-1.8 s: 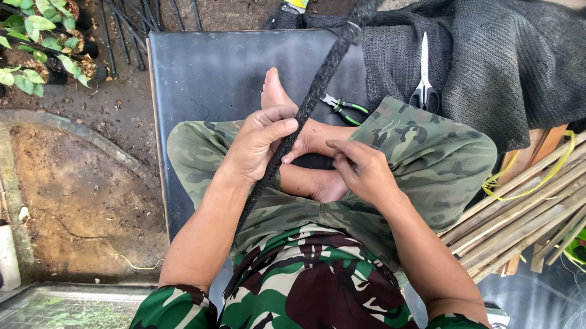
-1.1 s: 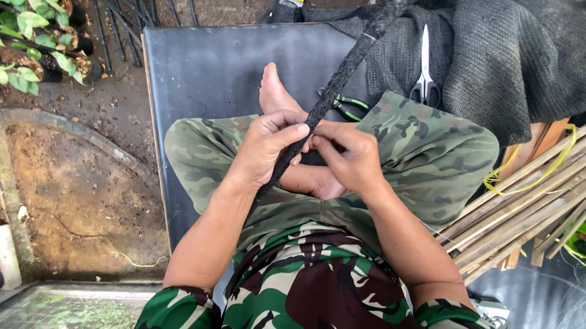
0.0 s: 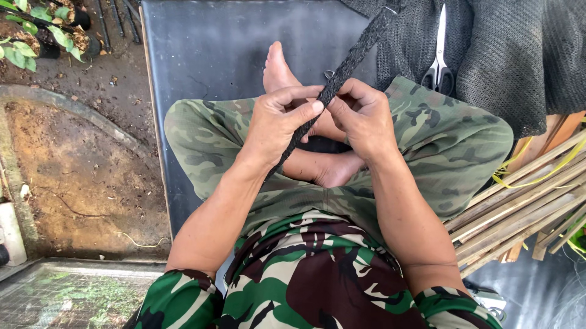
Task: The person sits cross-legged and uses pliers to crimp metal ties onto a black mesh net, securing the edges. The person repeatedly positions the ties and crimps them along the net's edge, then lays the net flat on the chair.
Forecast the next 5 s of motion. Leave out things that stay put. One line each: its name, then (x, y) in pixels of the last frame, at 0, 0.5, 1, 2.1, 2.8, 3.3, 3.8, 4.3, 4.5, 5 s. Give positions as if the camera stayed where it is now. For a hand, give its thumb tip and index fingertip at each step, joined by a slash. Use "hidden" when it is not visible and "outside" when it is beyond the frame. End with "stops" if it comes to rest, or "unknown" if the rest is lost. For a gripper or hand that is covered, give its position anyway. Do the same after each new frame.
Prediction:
black mesh-wrapped stick: (325, 97) (325, 92) (321, 89) (304, 103) (299, 104) (297, 106) (288, 110) (279, 110) stops
green and black pliers: (331, 78) (331, 78) (331, 78) (331, 78) (331, 78) (331, 78) (349, 82) (390, 55) (332, 150) (310, 142)
thin metal wire: hidden hidden hidden hidden hidden hidden (377, 161) (369, 167) (368, 140) (395, 164)
left hand: (318, 104)/(324, 89) (318, 100)/(323, 88) (317, 94)/(316, 82) (306, 88)/(312, 87) (306, 94)/(307, 100) (303, 98)/(302, 97) (296, 100)/(298, 108) (291, 94)/(291, 101) (293, 94)/(295, 95) (296, 95)/(294, 96)
right hand: (327, 96)/(327, 98) (326, 92)/(326, 94) (331, 92)/(330, 94) (317, 95)/(320, 96) (315, 98)/(316, 94) (319, 105)/(317, 105) (350, 103)/(364, 76) (384, 80)/(375, 71) (327, 163)/(315, 154) (303, 156)/(296, 156)

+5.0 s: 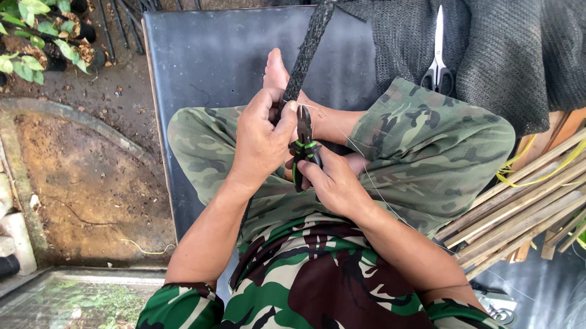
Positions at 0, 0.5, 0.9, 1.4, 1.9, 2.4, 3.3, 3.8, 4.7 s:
black mesh-wrapped stick: (279, 117) (279, 117) (279, 117) (271, 111) (273, 119) (276, 121) (277, 119) (275, 98) (256, 107)
green and black pliers: (305, 149) (304, 146) (304, 144) (314, 141) (314, 122) (305, 121) (303, 123) (295, 141) (290, 142)
thin metal wire: (368, 172) (366, 171) (366, 170) (364, 177) (395, 154) stops
left hand: (293, 103)/(290, 104) (293, 103)/(289, 105) (293, 103)/(290, 105) (280, 93)/(284, 91) (280, 93)/(283, 101) (285, 89)/(290, 103) (284, 88)/(288, 99) (271, 104)/(275, 88) (258, 122)/(245, 90)
right hand: (302, 162)/(295, 162) (300, 157)/(295, 159) (303, 157)/(296, 153) (311, 153)/(302, 149) (312, 133)/(308, 124) (304, 134)/(314, 103) (299, 131)/(303, 124) (295, 154)/(286, 157) (293, 155)/(291, 145)

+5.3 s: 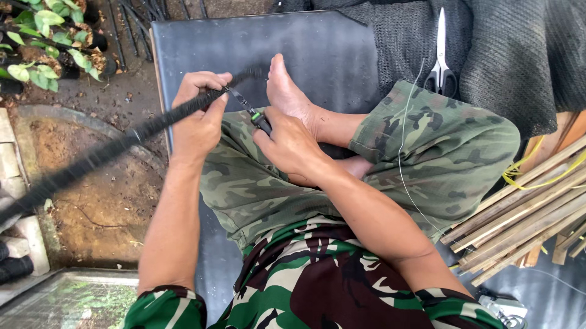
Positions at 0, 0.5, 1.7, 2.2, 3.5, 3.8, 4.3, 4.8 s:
black mesh-wrapped stick: (174, 115) (241, 105) (261, 116) (262, 132) (263, 129) (263, 125) (267, 129) (276, 130)
green and black pliers: (257, 118) (285, 118) (302, 147) (301, 130) (300, 142) (300, 153) (304, 152) (312, 151)
left hand: (224, 95)/(217, 89) (226, 111)/(219, 100) (267, 114)/(268, 111) (265, 110)/(270, 106) (272, 113)/(274, 108) (272, 123)/(275, 116) (276, 121)/(279, 118) (281, 127)/(284, 121)
right hand: (257, 133)/(266, 128) (286, 132)/(296, 120) (300, 155)/(300, 156) (299, 143)/(309, 105) (290, 148)/(298, 141) (292, 170)/(302, 156) (304, 165)/(307, 136) (319, 164)/(316, 133)

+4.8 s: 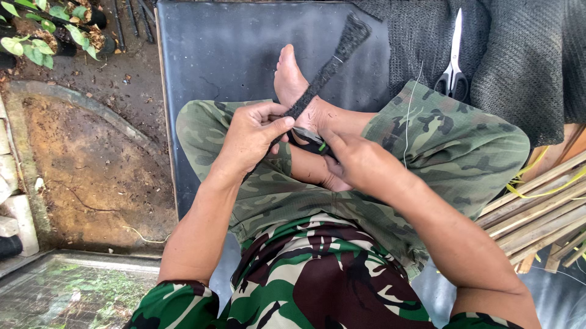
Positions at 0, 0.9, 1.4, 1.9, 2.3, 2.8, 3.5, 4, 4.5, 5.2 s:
black mesh-wrapped stick: (285, 122) (290, 121) (294, 125) (299, 129) (299, 128) (300, 129) (299, 124) (304, 129) (309, 134) (309, 135)
green and black pliers: (320, 146) (321, 156) (323, 159) (332, 165) (331, 161) (335, 154) (333, 156) (334, 156) (334, 161) (333, 162)
left hand: (290, 120)/(293, 114) (297, 117)/(301, 114) (299, 123)/(302, 119) (304, 129)/(307, 126) (304, 128)/(307, 126) (305, 128)/(308, 125) (303, 120)/(307, 117) (309, 126)/(311, 122) (310, 135)/(312, 132) (308, 136)/(313, 133)
right hand: (327, 160)/(325, 128) (316, 167)/(318, 150) (335, 160)/(322, 171) (331, 190)/(329, 177) (326, 182)/(337, 159) (335, 169)/(340, 146) (328, 169)/(330, 165) (333, 171)/(325, 168) (336, 176)/(328, 177) (332, 177)/(326, 181)

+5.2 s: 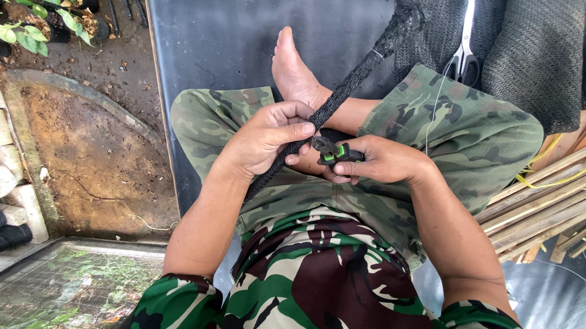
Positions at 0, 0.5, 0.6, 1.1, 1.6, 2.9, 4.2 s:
black mesh-wrapped stick: (311, 125) (310, 125) (310, 125) (310, 121) (308, 119) (297, 114) (294, 115)
green and black pliers: (336, 154) (333, 159) (333, 160) (330, 161) (327, 167) (344, 170) (316, 140)
left hand: (310, 126)/(315, 123) (309, 127)/(313, 124) (309, 127)/(313, 124) (309, 123)/(312, 121) (307, 121)/(311, 112) (303, 119)/(309, 100) (293, 109)/(298, 96)
right hand: (335, 170)/(328, 174) (333, 172)/(321, 172) (332, 174)/(321, 176) (328, 174)/(317, 179) (337, 170)/(316, 192) (350, 187)/(320, 183) (300, 150)/(318, 131)

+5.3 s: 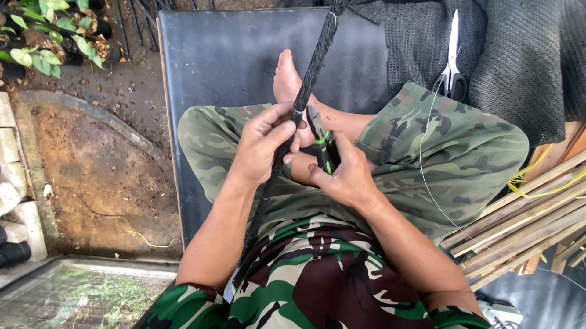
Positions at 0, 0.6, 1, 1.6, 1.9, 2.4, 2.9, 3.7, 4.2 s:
black mesh-wrapped stick: (291, 131) (291, 124) (295, 125) (292, 129) (294, 131) (269, 97) (236, 53) (190, 98) (223, 139)
green and black pliers: (322, 143) (324, 132) (321, 131) (319, 136) (327, 136) (353, 88) (356, 93) stops
left hand: (292, 123)/(303, 106) (292, 117)/(306, 113) (294, 119)/(307, 106) (292, 120)/(305, 115) (297, 117)/(307, 126) unknown
right hand: (313, 167)/(325, 137) (320, 153)/(334, 119) (321, 153)/(333, 117) (318, 152)/(328, 121) (320, 149)/(330, 115) (349, 98)/(358, 74) (294, 121)/(289, 145) (320, 156)/(320, 155) (317, 152)/(329, 145)

